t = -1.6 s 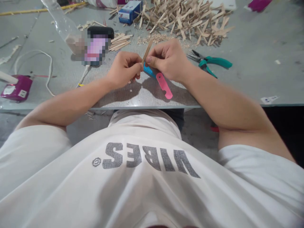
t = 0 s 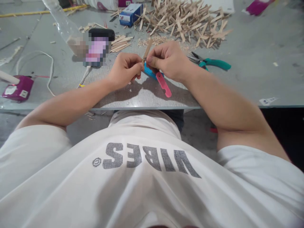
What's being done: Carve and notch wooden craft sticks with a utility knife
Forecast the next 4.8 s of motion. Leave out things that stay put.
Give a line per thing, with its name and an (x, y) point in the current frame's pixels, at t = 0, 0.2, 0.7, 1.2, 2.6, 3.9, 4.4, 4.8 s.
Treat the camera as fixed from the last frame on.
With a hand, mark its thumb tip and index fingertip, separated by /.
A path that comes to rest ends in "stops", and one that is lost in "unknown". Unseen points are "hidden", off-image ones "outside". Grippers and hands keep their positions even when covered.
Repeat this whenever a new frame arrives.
left hand: (148, 63)/(141, 73) (147, 63)/(142, 71) (143, 66)/(140, 73) (140, 69)/(139, 74) (152, 66)/(142, 70) (153, 62)/(143, 69) (149, 65)/(142, 71) (144, 68)/(141, 76)

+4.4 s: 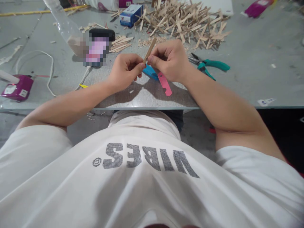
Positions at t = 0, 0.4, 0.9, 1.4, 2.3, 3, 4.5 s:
notched wooden craft stick: (149, 51) (149, 55) (149, 50) (147, 51) (144, 50) (143, 51) (137, 44)
pink folding knife: (161, 77) (162, 79) (162, 78) (161, 75) (173, 71) (178, 72) (148, 54)
left hand: (149, 65)/(142, 72) (145, 69)/(141, 77) (148, 67)/(143, 72) (149, 66)/(142, 71) (147, 64)/(139, 67) (143, 63)/(141, 68) (138, 59)/(135, 63)
right hand: (137, 58)/(152, 67) (135, 64)/(150, 70) (137, 62)/(149, 67) (142, 48)/(152, 60) (149, 45)/(162, 53) (162, 68)/(162, 66) (142, 62)/(145, 63)

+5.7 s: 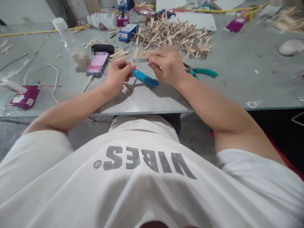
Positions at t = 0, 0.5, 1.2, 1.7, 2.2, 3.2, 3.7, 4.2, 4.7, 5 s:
right hand: (147, 63)/(139, 63) (145, 64)/(138, 65) (148, 61)/(142, 62) (147, 60)/(142, 59) (145, 63)/(141, 62) (146, 63)/(142, 63) stops

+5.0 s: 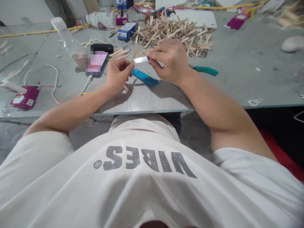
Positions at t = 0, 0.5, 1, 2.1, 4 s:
notched wooden craft stick: (134, 54) (132, 52) (132, 52) (132, 56) (104, 20)
pink folding knife: (149, 58) (152, 52) (149, 59) (149, 60) hidden
left hand: (135, 66)/(131, 70) (128, 62)/(125, 69) (134, 59)/(128, 73) (133, 66)/(125, 75) (106, 26)/(111, 46)
right hand: (145, 62)/(143, 61) (149, 58)/(143, 54) (145, 62)/(145, 65) (141, 65)/(144, 63) unknown

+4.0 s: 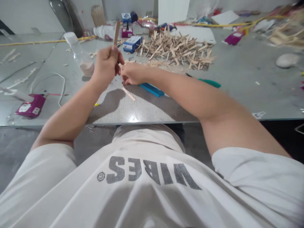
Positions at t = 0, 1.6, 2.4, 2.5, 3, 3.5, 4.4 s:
notched wooden craft stick: (116, 38) (137, 74) (138, 79) (137, 77) (137, 76) (141, 67) (136, 65)
narrow plain wooden stick: hidden (140, 81) (140, 84) (139, 82) (140, 82) (146, 75) hidden
left hand: (116, 43)/(120, 61) (133, 86)/(135, 90) (130, 93)/(134, 95) (130, 94)/(134, 93) (135, 87)/(137, 92) (145, 79)/(139, 87) (137, 66)/(133, 83)

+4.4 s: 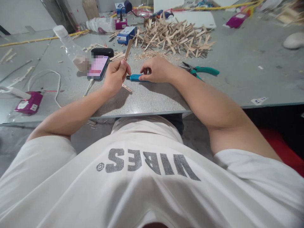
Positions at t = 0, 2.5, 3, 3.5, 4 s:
notched wooden craft stick: (127, 53) (147, 105) (149, 111) stops
blue utility knife: (141, 78) hidden (172, 91) (171, 105) (170, 104)
left hand: (127, 54)/(127, 74) (145, 118)/(141, 102) (147, 117)/(145, 105) stops

